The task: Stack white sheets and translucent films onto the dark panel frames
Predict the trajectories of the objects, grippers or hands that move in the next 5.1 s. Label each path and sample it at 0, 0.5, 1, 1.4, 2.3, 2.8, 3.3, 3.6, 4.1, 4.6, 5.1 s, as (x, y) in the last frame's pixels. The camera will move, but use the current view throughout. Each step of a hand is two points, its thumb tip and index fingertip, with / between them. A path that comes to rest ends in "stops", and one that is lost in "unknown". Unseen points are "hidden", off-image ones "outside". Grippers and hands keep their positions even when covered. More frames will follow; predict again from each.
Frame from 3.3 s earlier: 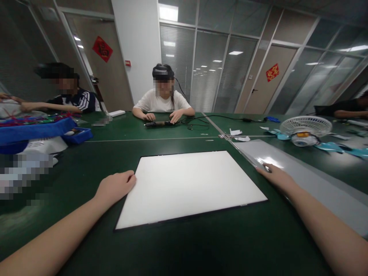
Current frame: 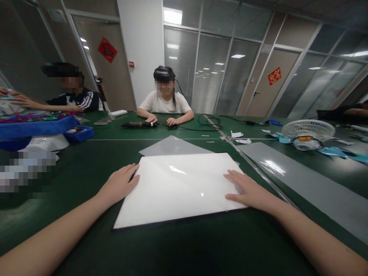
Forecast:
translucent plastic film: (192, 165) (195, 170) (196, 169) (196, 169) (198, 173) (208, 152) (198, 181) (197, 183) (196, 185) (194, 184) (194, 182)
right hand: (227, 197)/(225, 176) (244, 188)/(229, 173) (237, 184)/(229, 176) (240, 185)/(229, 175) (244, 180)/(231, 174) (248, 164)/(245, 162) (244, 170)/(242, 171) stops

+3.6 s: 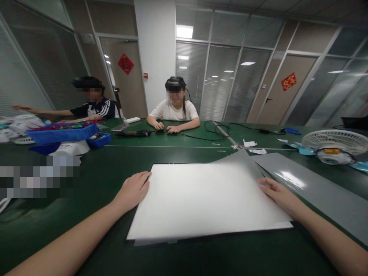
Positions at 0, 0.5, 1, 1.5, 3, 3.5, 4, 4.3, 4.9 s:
left hand: (148, 181)/(150, 174) (150, 182)/(150, 174) (150, 180)/(150, 174) (152, 182)/(151, 174) (176, 170)/(174, 163) (178, 171)/(174, 165) (177, 171)/(173, 166) (173, 166)/(172, 165) (172, 169)/(171, 166)

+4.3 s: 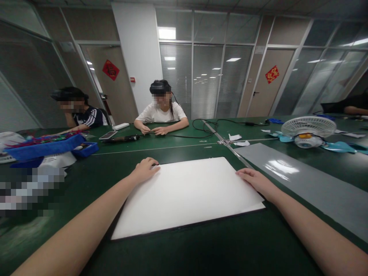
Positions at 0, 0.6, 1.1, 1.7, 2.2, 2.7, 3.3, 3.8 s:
right hand: (238, 175)/(236, 176) (236, 175)/(235, 176) (239, 177)/(238, 177) (237, 175)/(236, 177) (238, 178)/(236, 179) (238, 177)/(236, 178) (230, 158)/(229, 156) (223, 162)/(221, 157)

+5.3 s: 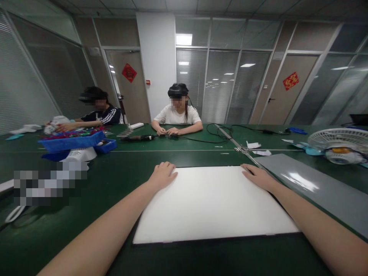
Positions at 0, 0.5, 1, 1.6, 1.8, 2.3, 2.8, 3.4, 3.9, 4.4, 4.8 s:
translucent plastic film: (313, 190) (313, 190) (313, 190) (328, 195) (330, 196) (331, 207) hidden (243, 218) (236, 211) (231, 207) (216, 207)
right hand: (245, 172)/(242, 166) (257, 168)/(255, 163) (273, 172)/(280, 171) (276, 170)/(280, 171) (277, 168)/(281, 171) (261, 169)/(266, 169) (264, 143)/(261, 148) (210, 163)/(218, 175) unknown

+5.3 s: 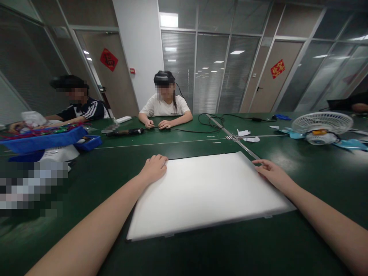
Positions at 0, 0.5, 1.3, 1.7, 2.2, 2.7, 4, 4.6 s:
right hand: (254, 168)/(252, 163) (255, 168)/(251, 161) (252, 168)/(249, 163) (251, 170)/(247, 167) stops

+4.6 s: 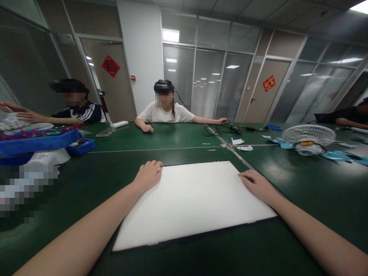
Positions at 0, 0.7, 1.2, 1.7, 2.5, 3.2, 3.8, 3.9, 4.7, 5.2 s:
left hand: (159, 170)/(162, 168) (162, 170)/(162, 169) (162, 171)/(162, 169) (163, 170)/(162, 168) (163, 171)/(161, 169) (162, 171)/(161, 169) (150, 177)/(155, 171) (147, 180)/(151, 171) (130, 175)/(128, 157) (135, 181)/(133, 168)
right hand: (242, 178)/(238, 177) (242, 177)/(238, 177) (223, 161)/(218, 162) (219, 162)/(217, 163) unknown

